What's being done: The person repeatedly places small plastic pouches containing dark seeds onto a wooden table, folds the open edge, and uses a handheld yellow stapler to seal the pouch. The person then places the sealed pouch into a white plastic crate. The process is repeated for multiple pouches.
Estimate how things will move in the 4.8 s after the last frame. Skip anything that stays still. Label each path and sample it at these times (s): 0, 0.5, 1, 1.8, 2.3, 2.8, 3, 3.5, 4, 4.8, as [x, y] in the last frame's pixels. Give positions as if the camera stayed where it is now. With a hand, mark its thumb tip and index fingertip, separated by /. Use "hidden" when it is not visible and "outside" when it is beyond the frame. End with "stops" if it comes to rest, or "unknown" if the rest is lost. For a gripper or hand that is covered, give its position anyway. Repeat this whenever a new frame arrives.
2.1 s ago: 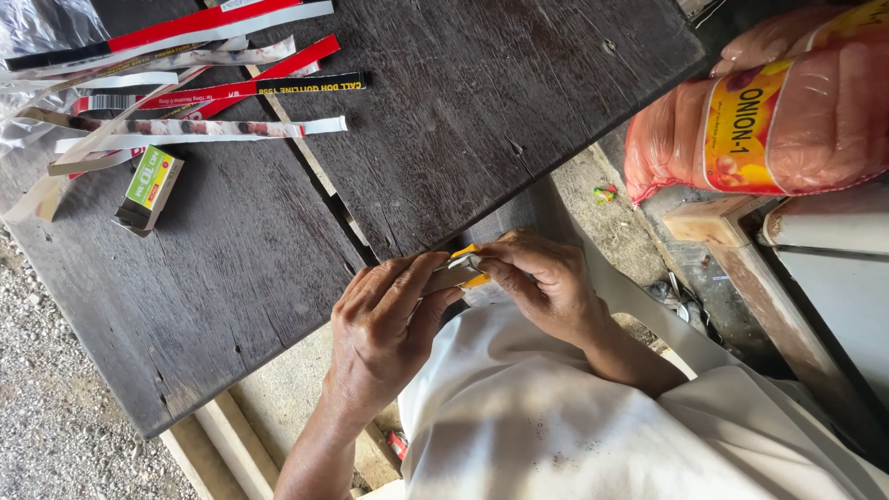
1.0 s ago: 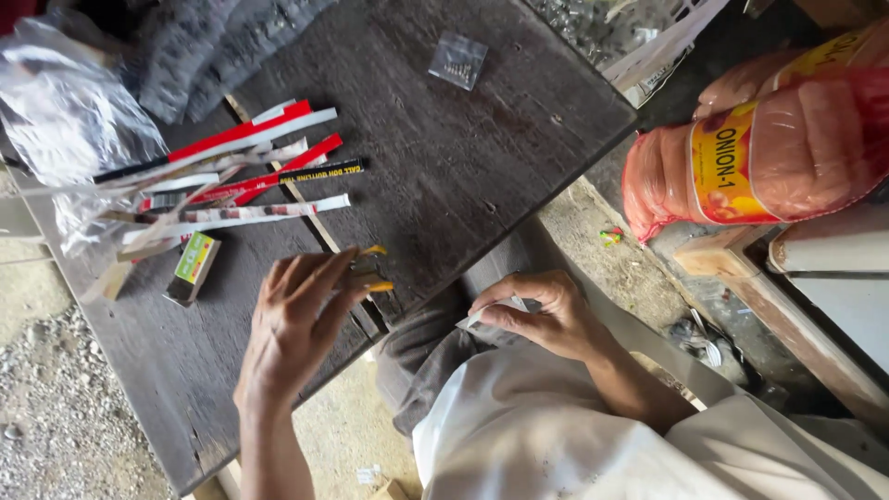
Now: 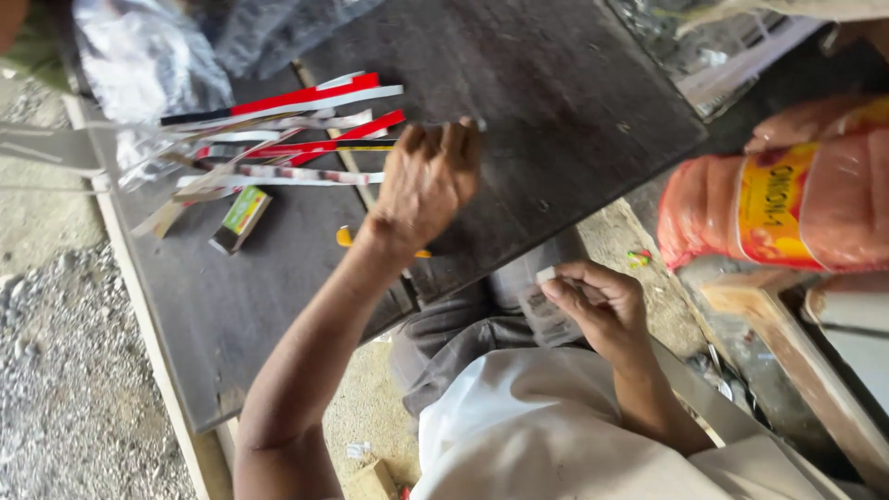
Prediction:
yellow stapler: [350, 239] [350, 239] [350, 239] [350, 239] [350, 239] [350, 239] [350, 239] [437, 257] [474, 280] [478, 280]
strip of seed pouches with red-and-white backing: [550, 311] [525, 342] [525, 321] [504, 328] [500, 324] [496, 329] [502, 323] [511, 304] [513, 305] [508, 317]
small clear seed pouch: [475, 126] [494, 326] [464, 325] [491, 320] [493, 322] [491, 328] [494, 319] [507, 295] hidden hidden
left hand: [458, 148]/[470, 130] [482, 342]/[506, 310] [451, 323]/[456, 313] [496, 303]/[488, 306] [480, 319]/[470, 286] [487, 305]/[478, 306] [460, 305]/[450, 289] [423, 284]/[416, 235] [462, 316]/[455, 265] [470, 311]/[467, 275]
right hand: [541, 293]/[538, 286] [530, 330]/[518, 320] [520, 300]/[514, 291] [512, 312]/[503, 302] [522, 307]/[507, 305] [508, 308]/[491, 308] [517, 302]/[504, 302] [531, 288]/[524, 283] [527, 289]/[517, 279] [515, 293]/[505, 282]

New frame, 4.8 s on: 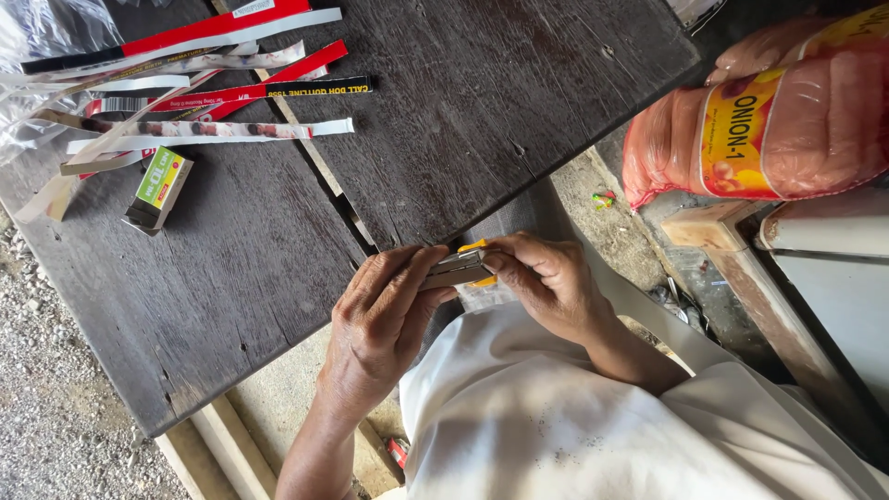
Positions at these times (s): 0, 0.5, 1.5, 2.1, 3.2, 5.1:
yellow stapler: [457, 267] [454, 267] [247, 267] [191, 276] [205, 270] hidden
strip of seed pouches with red-and-white backing: [486, 289] [487, 291] [533, 296] hidden outside outside
left hand: [446, 291]/[439, 249] [447, 283]/[440, 252] [264, 291]/[239, 249] [223, 292]/[168, 259] [233, 284]/[179, 254] unknown
right hand: [492, 262]/[480, 250] [498, 255]/[482, 259] [517, 296]/[508, 286] unknown

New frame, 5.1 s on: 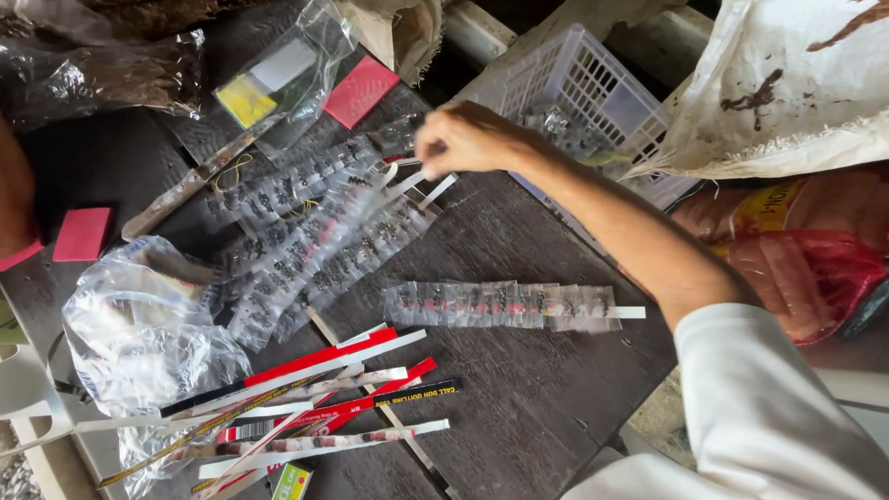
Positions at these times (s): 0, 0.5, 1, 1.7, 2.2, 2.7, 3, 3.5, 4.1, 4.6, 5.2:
strip of seed pouches with red-and-white backing: [507, 306] [507, 306] [507, 306] [500, 300] [542, 285] [537, 283] [491, 255] [514, 293] [515, 301] [532, 310] [522, 316]
strip of seed pouches with white backing: [358, 260] [370, 248] [363, 267] [263, 219] [339, 221] [382, 248] [390, 266] [422, 308] [457, 355] [472, 360] [468, 358]
right hand: [423, 174]/[416, 156] [448, 175]/[453, 172] [440, 219]/[435, 210] [643, 332]/[621, 297] [681, 268]/[675, 260] [568, 183]/[587, 149] [446, 213]/[441, 203] [451, 268]/[442, 244] [456, 276]/[450, 252] [491, 264]/[491, 246] [516, 290]/[503, 308]

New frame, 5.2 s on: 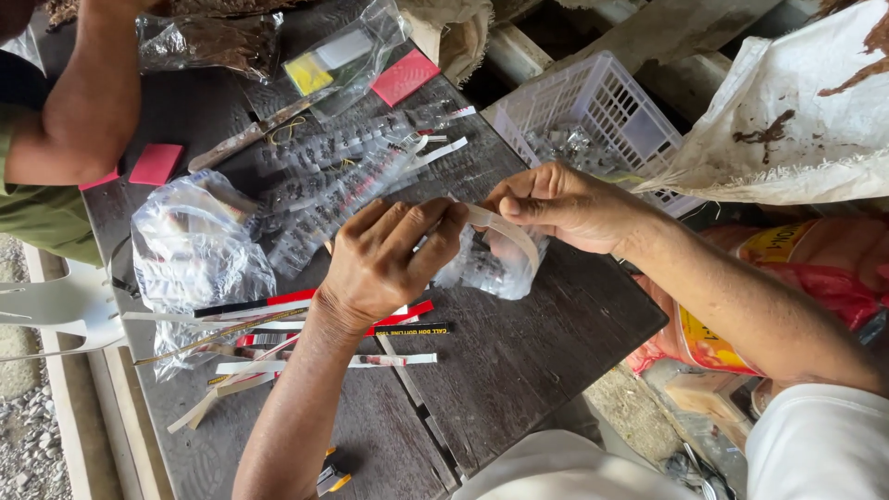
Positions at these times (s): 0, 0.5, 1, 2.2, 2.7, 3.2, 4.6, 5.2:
yellow stapler: [331, 474] [331, 474] [331, 474] [331, 474] [331, 474] [331, 474] [560, 360] [567, 355]
strip of seed pouches with red-and-white backing: [508, 257] [532, 264] [569, 284] [565, 280] [563, 278] [582, 273] [578, 268] [576, 267]
strip of seed pouches with white backing: [456, 264] [457, 267] [473, 301] [420, 261] [456, 276] [484, 282] [479, 279] [476, 278]
left hand: [456, 216]/[456, 223] [476, 237]/[477, 238] [510, 290]/[527, 279] [528, 299]/[545, 289] [488, 333]/[495, 301] outside/[296, 445] [548, 378]/[573, 360] [555, 377]/[559, 353]
right hand: [500, 209]/[489, 228] [517, 236]/[508, 243] [551, 291]/[561, 300] [576, 304]/[572, 305] [578, 308]/[578, 312] [633, 295]/[645, 311] [580, 340]/[590, 341] [577, 337]/[586, 338]

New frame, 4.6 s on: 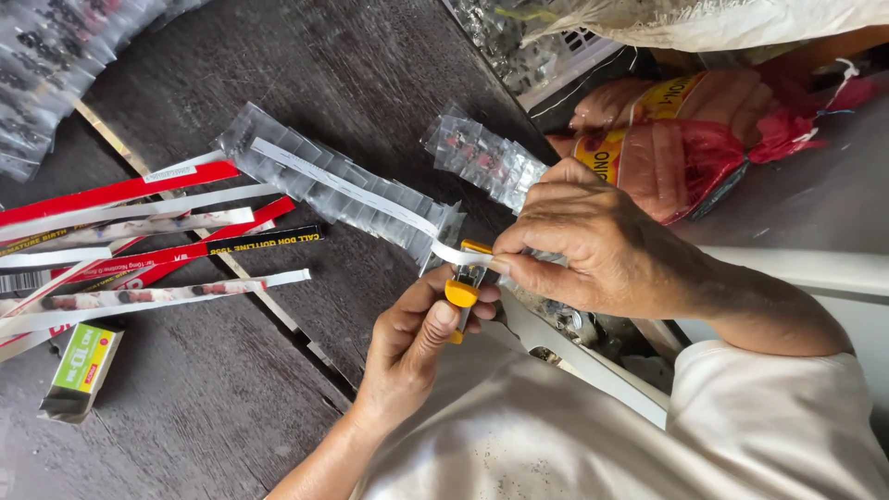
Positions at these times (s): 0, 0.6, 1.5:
yellow stapler: [465, 285] [473, 276] [476, 250]
left hand: [451, 312]/[479, 276] [458, 305]/[463, 269] [462, 271]/[474, 253]
right hand: [492, 265]/[503, 262] [488, 262]/[499, 261] [479, 280]/[484, 252]

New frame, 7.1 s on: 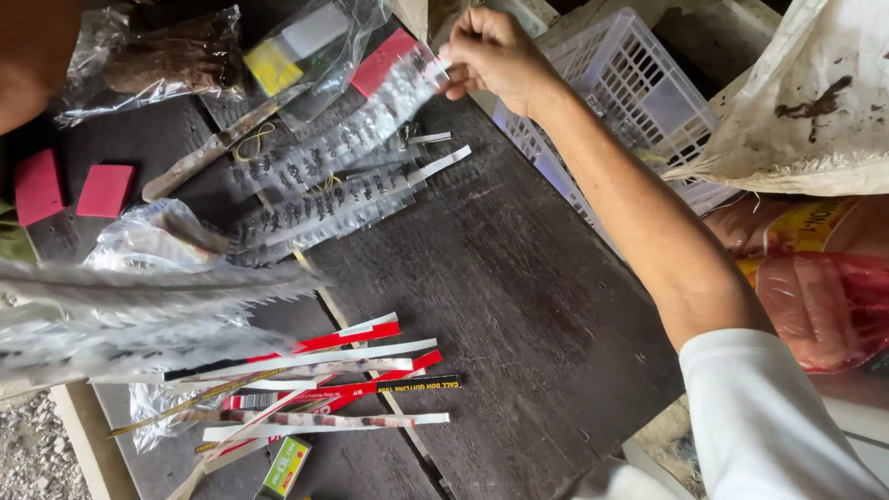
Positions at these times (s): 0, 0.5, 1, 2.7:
strip of seed pouches with red-and-white backing: hidden hidden [319, 301] [377, 365]
strip of seed pouches with white backing: hidden hidden [315, 307] [368, 368]
strip of seed pouches with red backing: hidden hidden [325, 286] [376, 340]
strip of clear pouches with dark seeds: [347, 136] [474, 113] [636, 85] [667, 253]

